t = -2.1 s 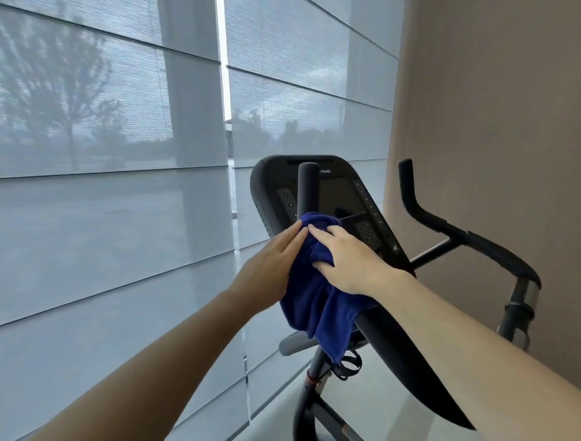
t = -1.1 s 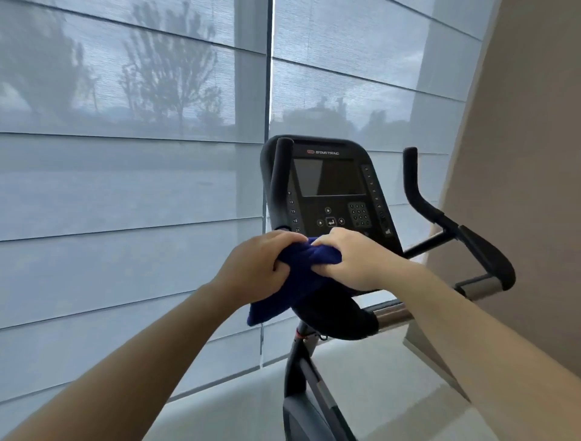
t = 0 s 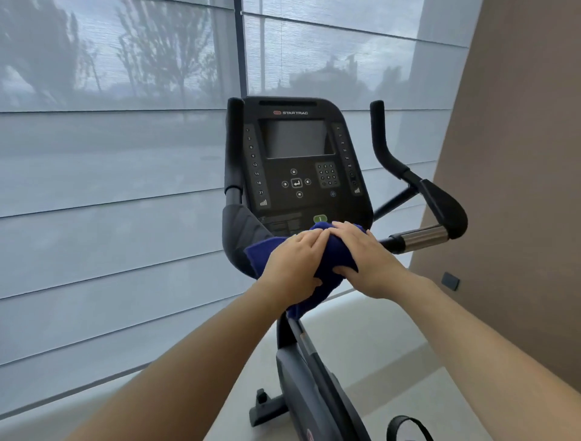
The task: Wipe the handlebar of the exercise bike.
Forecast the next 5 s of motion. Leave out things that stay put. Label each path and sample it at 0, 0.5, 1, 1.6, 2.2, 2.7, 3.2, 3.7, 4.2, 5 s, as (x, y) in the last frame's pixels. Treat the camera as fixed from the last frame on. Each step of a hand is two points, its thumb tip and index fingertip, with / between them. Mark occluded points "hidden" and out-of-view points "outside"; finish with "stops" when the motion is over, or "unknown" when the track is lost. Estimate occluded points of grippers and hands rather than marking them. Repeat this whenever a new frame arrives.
blue cleaning cloth: (320, 259) (318, 259) (334, 258) (433, 254) (417, 239) (425, 242) (458, 201) (439, 183) (421, 172) (461, 208)
left hand: (325, 273)/(332, 230) (327, 272)/(330, 236) (339, 273)/(339, 234) (422, 263)/(423, 220) (419, 255)/(413, 218) (425, 265)/(416, 228) (462, 210)/(451, 177) (437, 191)/(430, 164) (423, 180)/(415, 158) (465, 222)/(460, 192)
right hand: (335, 266)/(328, 227) (328, 275)/(331, 234) (341, 261)/(345, 230) (441, 247)/(423, 225) (408, 257)/(413, 229) (425, 244)/(421, 229) (458, 206)/(449, 180) (448, 189)/(432, 182) (425, 177)/(411, 162) (465, 218)/(450, 195)

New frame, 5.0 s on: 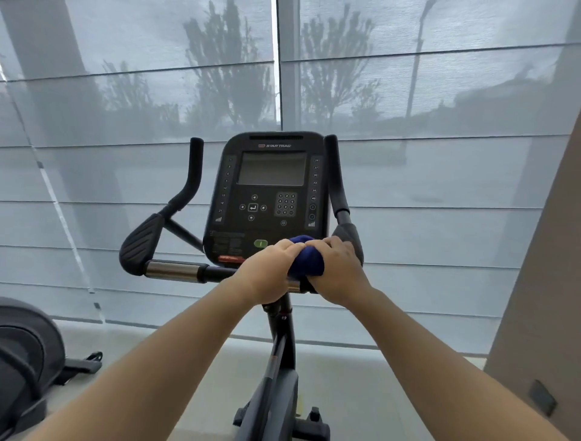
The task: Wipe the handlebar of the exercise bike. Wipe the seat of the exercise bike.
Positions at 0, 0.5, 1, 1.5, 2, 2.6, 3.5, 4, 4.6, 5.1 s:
blue cleaning cloth: (305, 258) (268, 265) (274, 261) (208, 260) (164, 306) outside outside hidden hidden outside
left hand: (289, 273)/(307, 240) (257, 299)/(262, 250) (266, 272)/(275, 250) (192, 280)/(203, 266) (150, 305)/(162, 281) (203, 399)/(226, 363) outside outside outside outside
right hand: (309, 270)/(306, 242) (267, 286)/(276, 246) (277, 275)/(276, 246) (211, 284)/(206, 255) (160, 315)/(172, 284) outside/(267, 423) outside outside unknown

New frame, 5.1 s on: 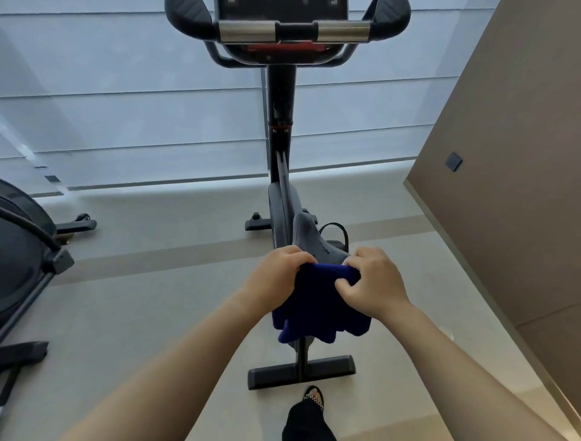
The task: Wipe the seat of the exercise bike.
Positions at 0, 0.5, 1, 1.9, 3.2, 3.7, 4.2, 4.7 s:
blue cleaning cloth: (320, 302) (317, 267) (319, 267) (312, 266) (311, 244) (319, 260) (322, 268) (321, 271)
left hand: (302, 264)/(318, 258) (308, 250)/(311, 235) (318, 238)/(320, 222) (275, 250)/(285, 228) (290, 232)/(305, 214) (308, 261)/(317, 243) (321, 282)/(315, 262) (330, 277)/(317, 252)
right hand: (340, 278)/(342, 279) (323, 256)/(327, 252) (321, 236)/(320, 237) (283, 246)/(314, 234) (292, 225)/(312, 211) (311, 258)/(317, 238) (323, 275)/(319, 255) (330, 280)/(331, 250)

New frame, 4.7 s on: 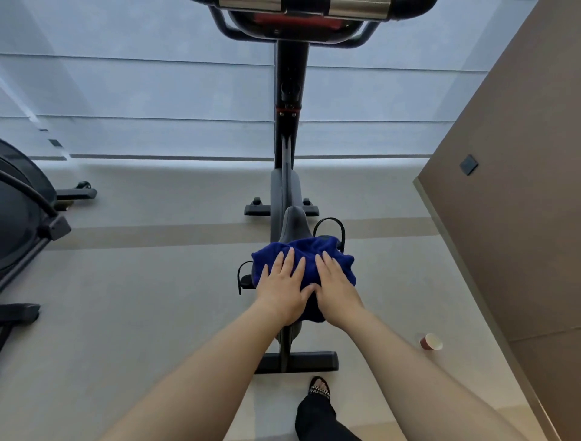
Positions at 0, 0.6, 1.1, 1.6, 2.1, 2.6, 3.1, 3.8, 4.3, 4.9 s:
blue cleaning cloth: (305, 273) (309, 260) (306, 264) (293, 275) (292, 271) (299, 257) (301, 261) (290, 277) (282, 279) (288, 272)
left hand: (313, 281)/(303, 252) (308, 230)/(301, 211) (301, 251)/(301, 227) (276, 287)/(280, 258) (282, 268)/(285, 240) (295, 229)/(296, 206) (292, 226)/(293, 207) (282, 288)/(287, 256) (257, 303)/(264, 264) (278, 289)/(279, 256)
right hand: (313, 284)/(318, 251) (311, 235)/(308, 215) (310, 248)/(309, 226) (287, 291)/(294, 254) (290, 268)/(300, 241) (297, 228)/(301, 209) (298, 228)/(301, 210) (292, 289)/(296, 260) (273, 296)/(284, 259) (286, 290)/(279, 268)

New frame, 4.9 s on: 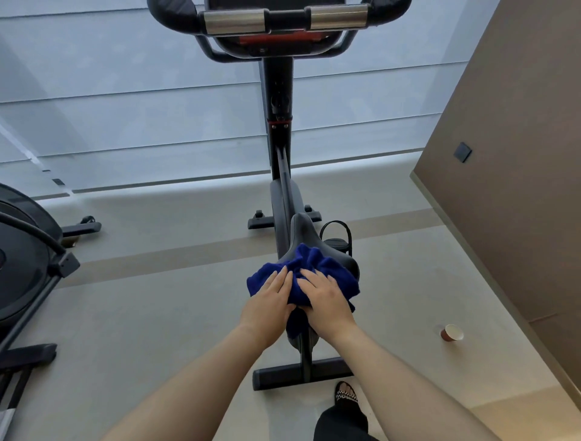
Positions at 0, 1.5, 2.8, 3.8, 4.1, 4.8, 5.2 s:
blue cleaning cloth: (302, 277) (330, 263) (301, 240) (319, 258) (323, 261) (311, 264) (310, 269)
left hand: (295, 295)/(292, 262) (327, 254)/(320, 232) (296, 225)/(298, 206) (306, 240)/(308, 226) (314, 249)/(319, 234) (294, 265)/(306, 247) (279, 266)/(289, 259)
right hand: (303, 295)/(294, 275) (335, 267)/(332, 237) (302, 229)/(304, 206) (317, 245)/(316, 233) (325, 255)/(325, 243) (315, 273)/(327, 246) (324, 285)/(322, 270)

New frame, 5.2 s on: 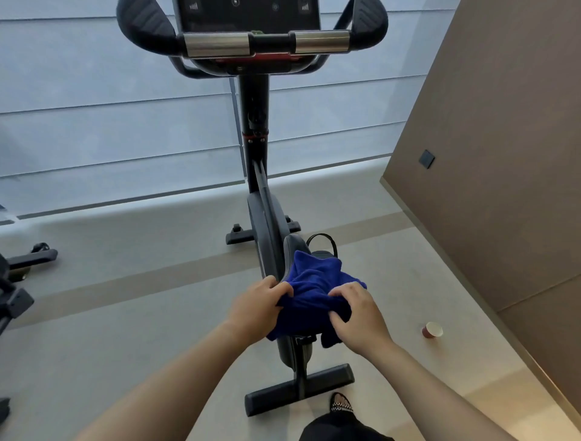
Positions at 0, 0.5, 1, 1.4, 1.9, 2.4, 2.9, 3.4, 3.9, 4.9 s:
blue cleaning cloth: (314, 297) (316, 295) (295, 304) (326, 305) (335, 308) (332, 305) (315, 300) (310, 288) (304, 271) (306, 290)
left hand: (282, 296)/(292, 288) (307, 308)/(310, 276) (276, 330)/(285, 286) (325, 329)/(332, 289) (336, 308)/(333, 276) (326, 285)/(325, 272) (310, 289)/(302, 258) (304, 265)/(305, 241) (300, 253)/(297, 232) (316, 267)/(295, 255)
right hand: (329, 312)/(326, 296) (317, 310)/(324, 275) (293, 329)/(289, 288) (352, 318)/(336, 293) (334, 324)/(342, 281) (337, 290)/(328, 268) (314, 286)/(319, 260) (311, 267)/(315, 250) (306, 257)/(307, 239) (304, 292)/(313, 256)

